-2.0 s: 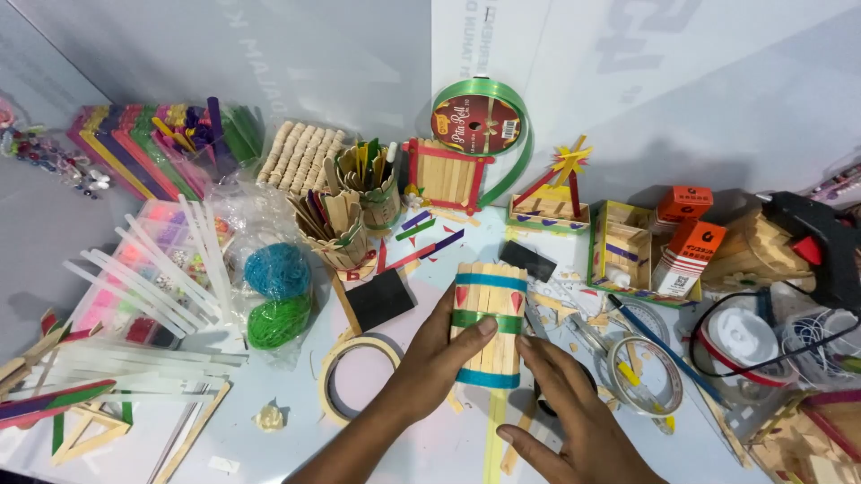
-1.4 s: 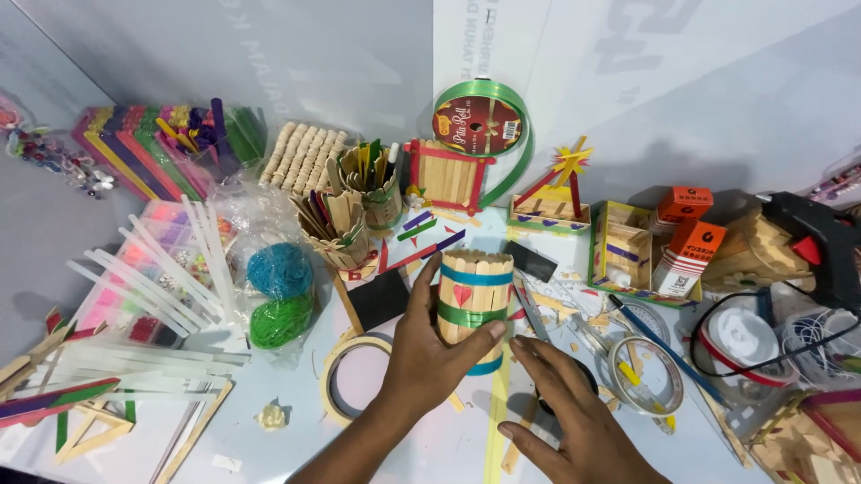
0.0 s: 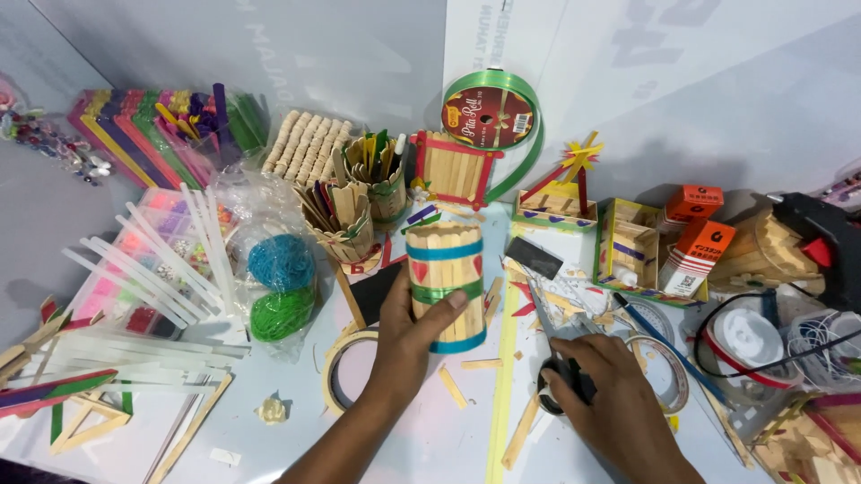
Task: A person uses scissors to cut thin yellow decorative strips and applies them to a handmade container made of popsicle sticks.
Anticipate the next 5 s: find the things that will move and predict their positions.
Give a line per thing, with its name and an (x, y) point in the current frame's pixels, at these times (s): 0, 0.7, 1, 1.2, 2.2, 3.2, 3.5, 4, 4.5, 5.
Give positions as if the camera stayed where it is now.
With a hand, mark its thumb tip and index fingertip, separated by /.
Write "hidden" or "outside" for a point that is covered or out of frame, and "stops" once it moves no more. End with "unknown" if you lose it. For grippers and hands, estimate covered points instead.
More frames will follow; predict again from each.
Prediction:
popsicle-stick container with blue and green bands: (447, 288) (488, 314) (487, 314) (488, 314) (488, 307) (457, 288) (449, 286) (504, 331) (530, 331) (535, 327)
left hand: (462, 299)/(452, 255) (518, 339)/(487, 268) (514, 333)/(491, 271) (509, 322)/(495, 278) (487, 298)/(496, 282) (465, 289)/(460, 266) (476, 299)/(453, 257) (517, 369)/(487, 265) (478, 311)/(477, 256) (468, 301)/(483, 262)
right hand: (549, 377)/(552, 342) (522, 400)/(531, 332) (521, 401)/(528, 331) (522, 403)/(525, 334) (522, 408)/(527, 338) (549, 386)/(547, 337) (543, 383)/(543, 346) (510, 403)/(538, 310) (532, 393)/(579, 319) (541, 397)/(579, 315)

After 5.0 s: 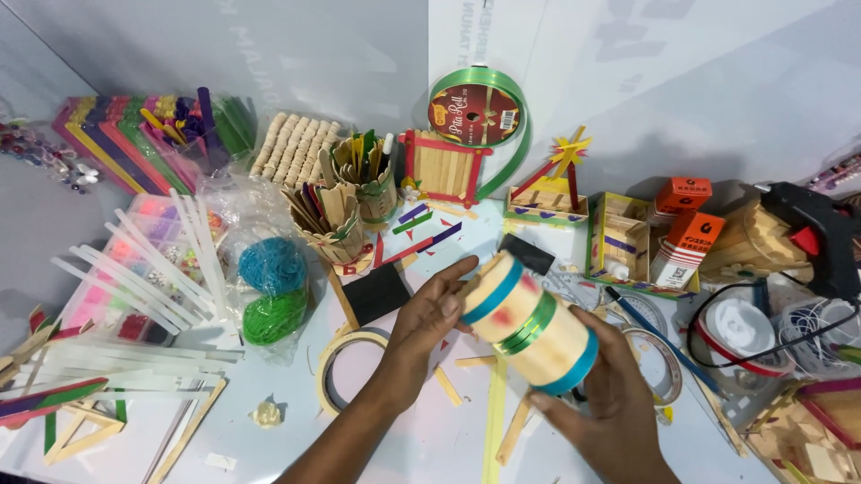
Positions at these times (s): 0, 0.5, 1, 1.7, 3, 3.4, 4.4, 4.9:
popsicle-stick container with blue and green bands: (527, 323) (562, 300) (569, 305) (552, 307) (461, 308) (403, 277) (468, 317) (463, 293)
left hand: (457, 299)/(474, 259) (546, 397)/(531, 387) (538, 383)/(535, 401) (511, 423)/(494, 425) (467, 313)/(461, 276) (406, 284)/(391, 231) (478, 311)/(466, 265) (469, 328)/(450, 251)
right hand: (535, 393)/(571, 310) (568, 367)/(555, 311) (551, 371)/(534, 316) (548, 372)/(550, 313) (505, 397)/(511, 344) (522, 384)/(513, 368) (527, 384)/(522, 372) (533, 378)/(527, 366)

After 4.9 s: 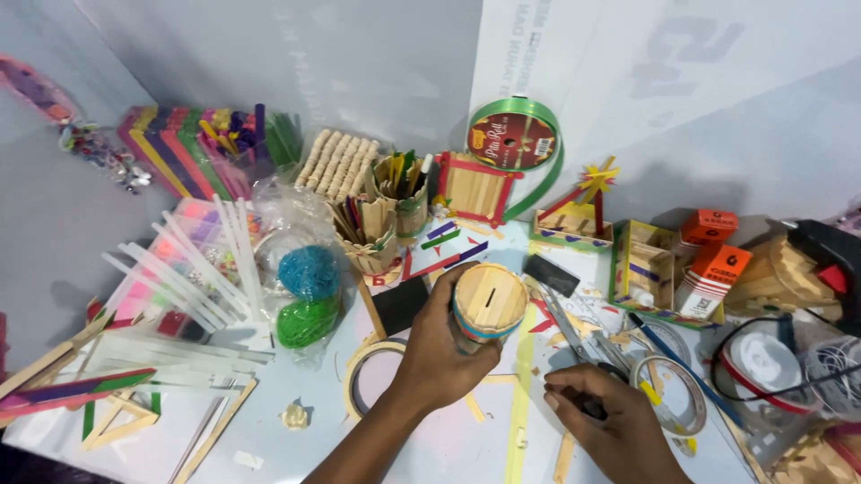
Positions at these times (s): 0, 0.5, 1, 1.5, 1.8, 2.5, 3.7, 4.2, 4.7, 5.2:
yellow craft stick: hidden hidden hidden hidden hidden hidden (406, 137) (457, 125) (475, 262) (506, 358)
left hand: (494, 342)/(478, 266) (487, 327)/(451, 240) (486, 340)/(437, 245) (485, 336)/(442, 245) (470, 352)/(444, 244) (476, 351)/(442, 246) (486, 344)/(439, 247) (501, 335)/(453, 251) (458, 334)/(420, 266) (506, 338)/(505, 337)
right hand: (551, 398)/(545, 385) (541, 318)/(533, 300) (414, 167)/(413, 171) (431, 153)/(415, 161) (434, 154)/(421, 160) (423, 151)/(415, 163) (426, 88)/(423, 89) (506, 66)/(507, 60) (504, 211)/(500, 211) (509, 294)/(496, 293)

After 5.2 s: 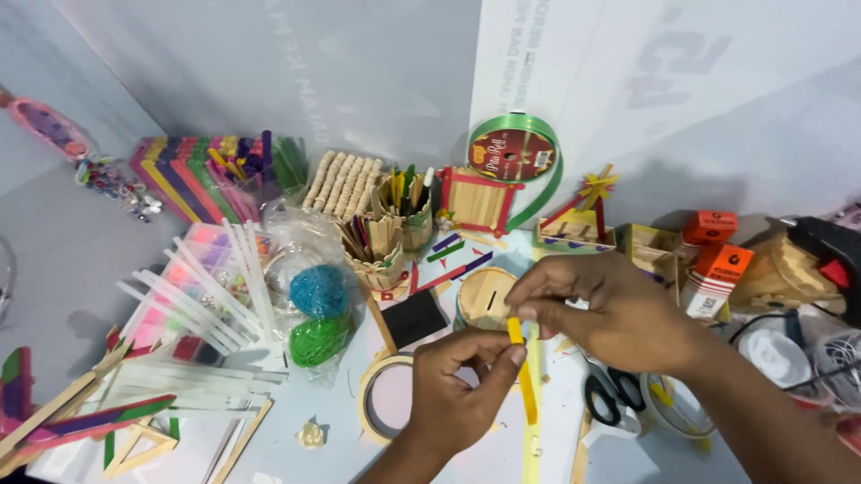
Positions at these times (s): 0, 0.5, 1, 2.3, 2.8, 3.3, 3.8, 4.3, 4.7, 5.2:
yellow craft stick: (522, 370) (513, 372) (499, 390) (543, 411) (543, 416) (544, 417) (545, 423) (549, 433) stops
black-handled scissors: (600, 372) (595, 360) (591, 362) (576, 401) (572, 398) (571, 397) (574, 404) (575, 414) stops
left hand: (521, 350)/(520, 349) (512, 348)/(503, 349) (520, 351)/(537, 336) (563, 390)/(558, 374) (567, 390)/(556, 369) (568, 390)/(556, 369) (571, 397)/(558, 376) (570, 402)/(558, 388) stops
right hand: (522, 307)/(508, 305) (614, 391)/(601, 358) (594, 395)/(596, 363) (569, 452)/(558, 406) (566, 448)/(557, 415) (565, 446)/(554, 416) (561, 451)/(554, 416) (556, 454)/(555, 427) (556, 452)/(556, 427) (556, 454)/(564, 436)

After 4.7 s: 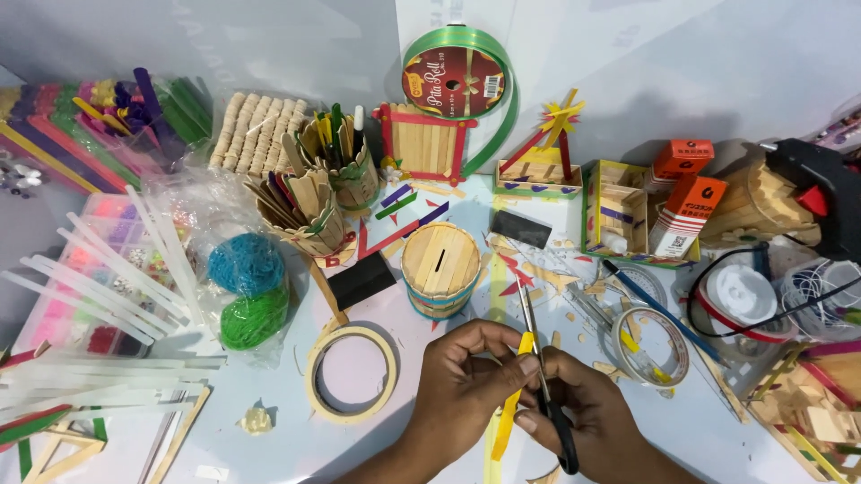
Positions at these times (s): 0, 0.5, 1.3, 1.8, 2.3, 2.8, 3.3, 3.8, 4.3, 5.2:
popsicle-stick container with blue and green bands: (441, 270) (441, 270) (441, 270) (441, 270) (441, 270) (437, 244) (437, 228) stops
yellow craft stick: (513, 395) (511, 396) (507, 397) (504, 402) (511, 391) (535, 357) (525, 331) (532, 342) (530, 345) (518, 353)
black-handled scissors: (541, 371) (541, 372) (545, 373) (552, 375) (566, 375) (599, 358) (589, 343) (573, 359) (573, 364) (565, 377)
left hand: (535, 361)/(524, 345) (535, 361)/(526, 350) (535, 366)/(527, 350) (538, 373)/(527, 359) (496, 346)/(506, 340) (466, 277)/(409, 222) (495, 367)/(478, 301) (533, 345)/(540, 344) (531, 349)/(537, 350) (516, 357)/(520, 360)
right hand: (521, 414)/(521, 386) (521, 415)/(529, 396) (527, 417)/(542, 402) (537, 420)/(554, 409) (550, 418)/(568, 404) (576, 389)/(584, 376) (559, 370)/(575, 358) (547, 391)/(560, 377) (554, 400)/(568, 388) (549, 416)/(570, 405)

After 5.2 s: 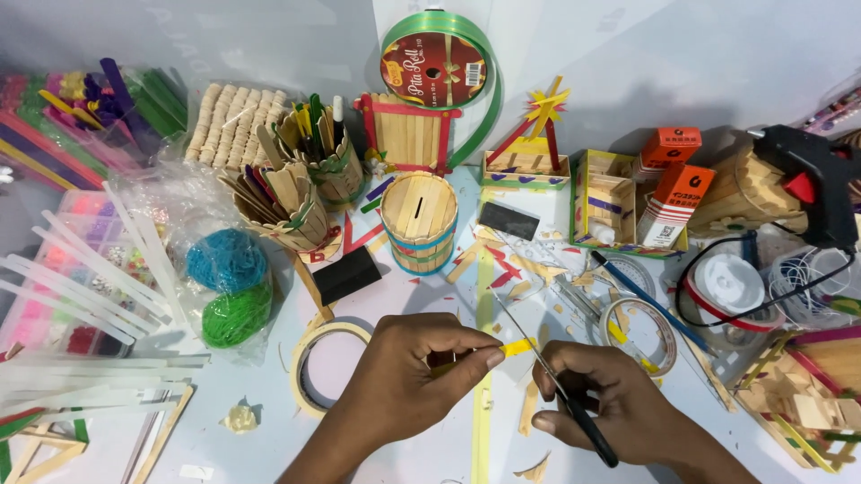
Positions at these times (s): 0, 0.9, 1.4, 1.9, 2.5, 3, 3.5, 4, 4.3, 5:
yellow craft stick: (500, 351) (513, 350) (513, 377) (519, 384) (512, 389) (495, 396) (478, 403) (482, 344) (465, 350) (470, 357)
black-handled scissors: (550, 374) (545, 357) (541, 362) (538, 364) (543, 367) (544, 373) (543, 381) (558, 362) (534, 364) (545, 372)
left hand: (498, 355)/(502, 358) (518, 348)/(522, 354) (526, 352)/(529, 360) (526, 355)/(529, 362) (520, 358)/(522, 368) (514, 368)/(512, 370) (503, 377)/(500, 379) (525, 371)/(518, 326) (506, 338)/(512, 342) (516, 348)/(523, 357)
right hand: (533, 414)/(555, 401) (522, 394)/(531, 374) (514, 396)/(522, 376) (511, 392)/(524, 384) (519, 407)/(540, 391) (527, 417)/(550, 403) (529, 427)/(558, 415) (532, 401)/(550, 387) (507, 407)/(530, 391) (518, 418)/(542, 400)

